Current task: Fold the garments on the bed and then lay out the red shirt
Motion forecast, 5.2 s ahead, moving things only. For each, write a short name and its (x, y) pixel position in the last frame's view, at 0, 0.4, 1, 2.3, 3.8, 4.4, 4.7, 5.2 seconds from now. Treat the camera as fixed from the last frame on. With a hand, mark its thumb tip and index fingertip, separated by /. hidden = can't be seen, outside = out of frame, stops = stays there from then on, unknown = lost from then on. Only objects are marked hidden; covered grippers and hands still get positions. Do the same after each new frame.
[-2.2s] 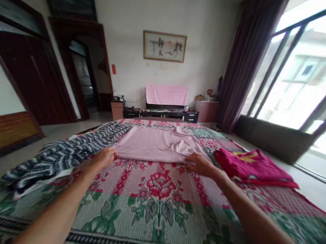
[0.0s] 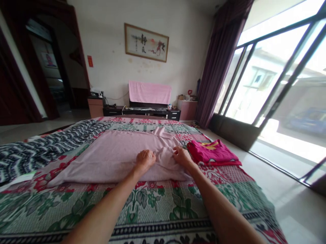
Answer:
left hand: (154, 156)/(153, 158) (149, 156)/(148, 157) (148, 154)/(150, 149) (152, 154)/(151, 156) unknown
right hand: (175, 154)/(172, 150) (173, 150)/(171, 148) (177, 150)/(173, 149) (162, 158)/(160, 152) stops

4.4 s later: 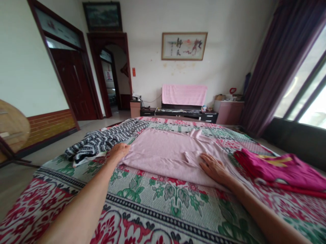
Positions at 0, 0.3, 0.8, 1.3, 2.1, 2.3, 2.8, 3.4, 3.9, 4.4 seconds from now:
light pink shirt: (168, 153) (168, 154) (170, 153) (170, 152) (168, 153) (168, 153) (168, 150) (170, 154) (170, 162) (169, 161)
left hand: (130, 146)/(128, 151) (131, 147)/(126, 152) (130, 148)/(126, 149) (135, 145)/(134, 143) (137, 152)/(135, 154) (134, 161)/(135, 159) (129, 158)/(135, 158) (125, 162)/(127, 165) (131, 166)/(126, 166) (141, 135)/(139, 133)
right hand: (201, 163)/(198, 157) (200, 163)/(198, 157) (200, 163)/(198, 156) (201, 163)/(199, 157) (201, 167)/(198, 165) (203, 179)/(200, 173) (212, 176)/(204, 173) (220, 179)/(211, 183) (215, 183)/(216, 186) (206, 142)/(209, 143)

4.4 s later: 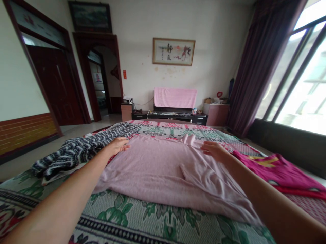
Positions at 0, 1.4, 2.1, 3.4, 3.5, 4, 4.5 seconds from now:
light pink shirt: (162, 168) (160, 170) (159, 174) stops
left hand: (131, 141)/(129, 139) (132, 140)/(133, 135) (126, 147)/(131, 144) (125, 150)/(125, 152) (124, 150)/(119, 154) (119, 156)/(116, 157) (126, 149)/(124, 149)
right hand: (199, 146)/(202, 146) (197, 138)/(197, 137) (192, 151)/(191, 146) (191, 158)/(189, 155) (192, 163)/(189, 159) (198, 159)/(194, 162) (210, 149)/(214, 154)

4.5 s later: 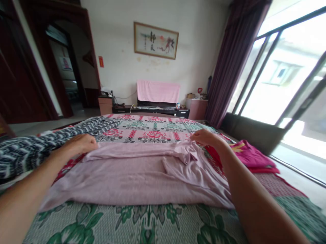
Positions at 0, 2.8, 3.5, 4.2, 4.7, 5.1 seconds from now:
left hand: (99, 147)/(96, 147) (93, 148)/(92, 150) (100, 154)/(97, 157) (101, 154)/(95, 157) (98, 156)/(96, 159) unknown
right hand: (191, 140)/(195, 144) (166, 154)/(163, 154) (157, 154)/(150, 155) (155, 152)/(153, 155) (153, 152)/(152, 153) (153, 151)/(152, 153)

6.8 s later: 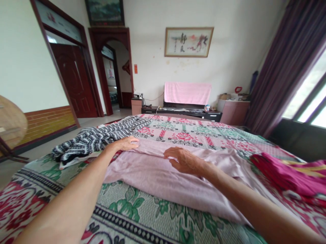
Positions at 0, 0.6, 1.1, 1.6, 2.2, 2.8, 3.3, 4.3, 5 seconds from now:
light pink shirt: (167, 171) (164, 171) (164, 170) (166, 171) (176, 173) stops
left hand: (137, 146)/(139, 142) (134, 149)/(137, 142) (130, 152)/(137, 142) (140, 145)/(140, 140) (148, 148)/(147, 137) (190, 155)/(192, 157) (198, 160)/(200, 157) (215, 170)/(217, 176) (214, 173)/(215, 171)
right hand: (170, 160)/(162, 159) (144, 153)/(140, 152) (143, 153)/(140, 155) (144, 156)/(138, 157) (181, 161)/(173, 157) (216, 151)/(209, 146) (233, 149)/(233, 153) (232, 153)/(231, 150) (232, 165)/(238, 171)

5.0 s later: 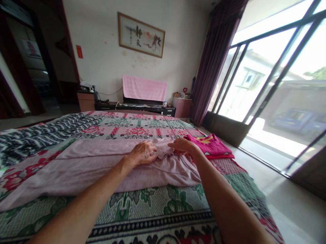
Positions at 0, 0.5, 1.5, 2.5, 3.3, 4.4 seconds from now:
left hand: (155, 156)/(157, 154) (161, 158)/(169, 151) (161, 151)/(166, 144) (159, 150)/(167, 144) (158, 151)/(162, 150) (147, 157)/(148, 154)

